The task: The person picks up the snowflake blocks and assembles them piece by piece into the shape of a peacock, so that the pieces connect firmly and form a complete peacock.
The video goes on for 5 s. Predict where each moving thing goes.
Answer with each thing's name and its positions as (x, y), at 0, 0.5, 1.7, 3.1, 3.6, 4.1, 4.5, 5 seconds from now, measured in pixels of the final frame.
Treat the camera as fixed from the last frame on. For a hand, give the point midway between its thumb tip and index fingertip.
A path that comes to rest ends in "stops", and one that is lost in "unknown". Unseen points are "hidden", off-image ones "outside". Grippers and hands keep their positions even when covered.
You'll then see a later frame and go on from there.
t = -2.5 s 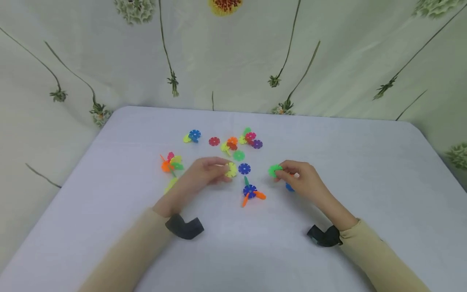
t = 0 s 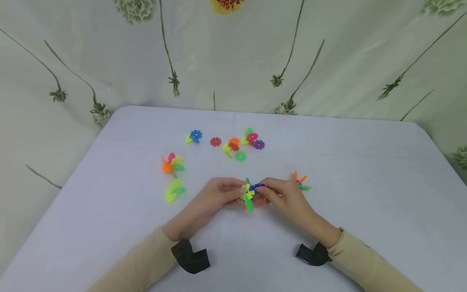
yellow snowflake disc: (247, 192) (240, 179) (250, 200) (251, 197) (241, 186) (232, 184) (234, 181) (246, 193)
green snowflake disc: (249, 204) (242, 193) (239, 208) (239, 209) (232, 196) (226, 194) (229, 193) (246, 202)
dark blue snowflake disc: (255, 187) (251, 178) (256, 212) (256, 210) (248, 195) (240, 188) (242, 185) hidden
purple snowflake disc: (259, 144) (259, 144) (251, 185) (249, 185) (237, 174) (228, 173) (230, 171) (247, 184)
green snowflake disc: (240, 156) (240, 156) (240, 156) (240, 156) (240, 156) (240, 157) (257, 166) (258, 180)
left hand: (237, 188) (230, 179) (239, 195) (241, 195) (229, 185) (221, 182) (222, 171) (235, 183)
right hand: (246, 192) (244, 157) (242, 180) (233, 192) (235, 180) (229, 159) (244, 168) (247, 180)

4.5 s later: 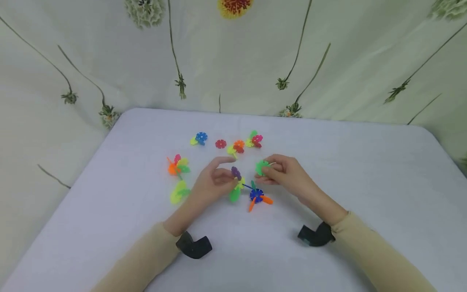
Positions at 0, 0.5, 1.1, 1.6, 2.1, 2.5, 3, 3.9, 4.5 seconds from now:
yellow snowflake disc: (240, 183) (252, 195) (253, 195) (253, 199) (315, 161) (329, 167) (337, 168) stops
green snowflake disc: (235, 195) (252, 203) (254, 204) (252, 205) (310, 168) (324, 175) (330, 175) stops
dark blue snowflake disc: (248, 187) hidden hidden hidden (309, 155) (321, 163) (328, 162) stops
purple snowflake disc: (236, 173) (253, 186) (254, 186) (254, 191) (321, 155) (337, 163) (348, 166) stops
green snowflake disc: (263, 168) (264, 182) (268, 186) (264, 193) (330, 160) (343, 169) (345, 174) stops
red snowflake disc: (220, 144) (220, 144) (220, 144) (220, 144) (220, 144) (221, 154) (221, 168) (250, 196) (253, 200)
navy, orange and green snowflake cluster: (257, 195) (257, 195) (257, 195) (257, 195) (257, 195) (257, 195) (257, 195) (268, 202) (267, 206)
left hand: (228, 173) (241, 185) (242, 189) (245, 195) (213, 149) (214, 154) (213, 172) (243, 193) (246, 198)
right hand: (249, 170) (253, 182) (254, 184) (250, 191) (317, 157) (333, 163) (267, 178) (258, 194) (256, 198)

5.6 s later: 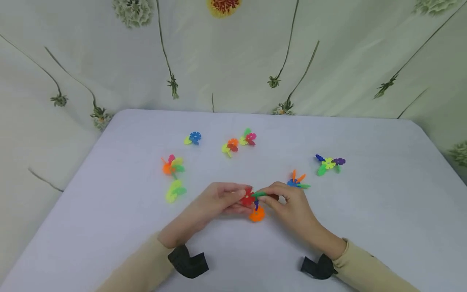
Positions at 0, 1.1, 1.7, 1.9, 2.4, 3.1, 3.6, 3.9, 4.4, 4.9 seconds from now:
red snowflake disc: (247, 197) (342, 175) stops
navy, orange and green snowflake cluster: (257, 205) (358, 180) stops
light blue, orange and green snowflake cluster: (295, 182) (295, 182) (295, 188) (294, 191) (282, 187) (267, 205) (265, 200) (259, 192) (264, 214) (268, 227)
orange, pink, yellow and green snowflake cluster: (171, 166) (171, 166) (173, 166) (167, 159) (240, 198) (245, 213) (244, 209) (240, 201) (242, 216) (245, 225)
yellow, pink, red and green snowflake cluster: (248, 138) (248, 138) (248, 138) (248, 138) (248, 138) (248, 138) (248, 138) (248, 138) (264, 172) (268, 205)
left hand: (238, 188) (143, 157) (161, 162) (157, 154) (226, 189) (234, 204) (235, 200) (230, 193) (235, 205) (239, 215)
right hand: (253, 196) (351, 164) (289, 182) (291, 188) (282, 186) (268, 204) (264, 195) (251, 136) (258, 168) (267, 204)

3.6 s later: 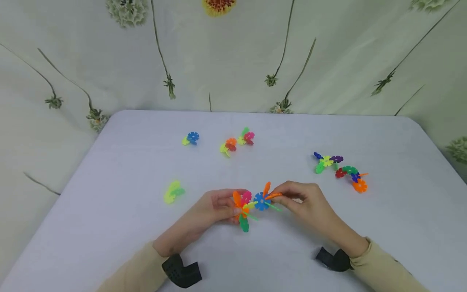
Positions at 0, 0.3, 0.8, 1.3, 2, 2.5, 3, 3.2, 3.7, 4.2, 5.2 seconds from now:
light blue, orange and green snowflake cluster: (263, 200) (257, 191) (263, 214) (267, 227) (269, 221) (274, 205) (275, 211) (267, 206) (271, 213) (287, 197) (296, 205)
orange, pink, yellow and green snowflake cluster: (243, 208) (239, 201) (241, 216) (244, 225) (247, 222) (255, 211) (256, 216) (252, 210) (256, 213) (276, 198) (276, 209)
yellow, pink, red and green snowflake cluster: (247, 136) (247, 136) (262, 171) (267, 205) (264, 201) (266, 184) (268, 189) (260, 182) (264, 188) (282, 173) (283, 187)
yellow and green snowflake cluster: (174, 192) (174, 192) (174, 192) (174, 192) (174, 192) (174, 192) (174, 192) (174, 192) (174, 192) (174, 192) (243, 186)
left hand: (233, 199) (229, 193) (234, 204) (238, 215) (239, 204) (243, 195) (245, 198) (240, 194) (245, 198) (168, 175) (235, 189)
right hand: (263, 194) (249, 135) (256, 167) (266, 204) (268, 191) (251, 211) (252, 208) (253, 211) (256, 215) (277, 201) (276, 208)

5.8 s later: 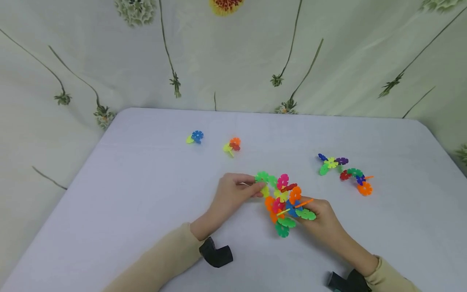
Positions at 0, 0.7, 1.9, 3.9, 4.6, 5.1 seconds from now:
light blue, orange and green snowflake cluster: (295, 208) (294, 200) (298, 183) (290, 173) (264, 198) (258, 208)
orange, pink, yellow and green snowflake cluster: (278, 213) (279, 211) (290, 201) (295, 190) (279, 209) (277, 216)
yellow, pink, red and green snowflake cluster: (282, 188) (279, 185) (281, 182) (278, 185) (258, 215) (256, 228)
yellow and green snowflake cluster: (263, 183) (267, 187) (266, 191) (275, 205) (267, 232) (271, 243)
orange, red and yellow snowflake cluster: (233, 146) (233, 146) (233, 146) (233, 146) (243, 153) (262, 182)
left hand: (254, 184) (256, 190) (255, 192) (205, 141) (234, 153) (249, 179)
right hand: (280, 211) (278, 208) (278, 198) (289, 190) (276, 209) (274, 213)

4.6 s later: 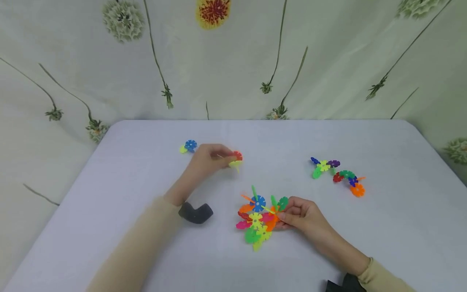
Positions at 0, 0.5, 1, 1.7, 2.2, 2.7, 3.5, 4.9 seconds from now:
light blue, orange and green snowflake cluster: (258, 204) (252, 214) (256, 218) (258, 222) (258, 221) (262, 220) (258, 232) (259, 244)
orange, pink, yellow and green snowflake cluster: (273, 214) (271, 221) (273, 224) (276, 227) (275, 227) (277, 223) (276, 228) (275, 235)
yellow, pink, red and green snowflake cluster: (252, 221) (251, 234) (256, 242) (260, 246) (261, 245) (265, 243) (266, 254) (269, 266)
yellow and green snowflake cluster: (260, 238) (265, 249) (269, 256) (276, 265) (278, 265) (282, 258) (284, 259) (287, 265)
orange, red and yellow snowflake cluster: (235, 160) (254, 188) (257, 189) (260, 195) (260, 196) (260, 195) (255, 206) (252, 218)
blue and yellow snowflake cluster: (189, 147) (189, 147) (189, 147) (189, 147) (189, 147) (191, 146) hidden (260, 197)
left hand: (226, 160) (242, 185) (244, 186) (247, 191) (248, 195) (195, 147) unknown
right hand: (270, 214) (268, 218) (269, 219) (269, 220) (268, 221) (271, 216) (268, 220) (265, 225)

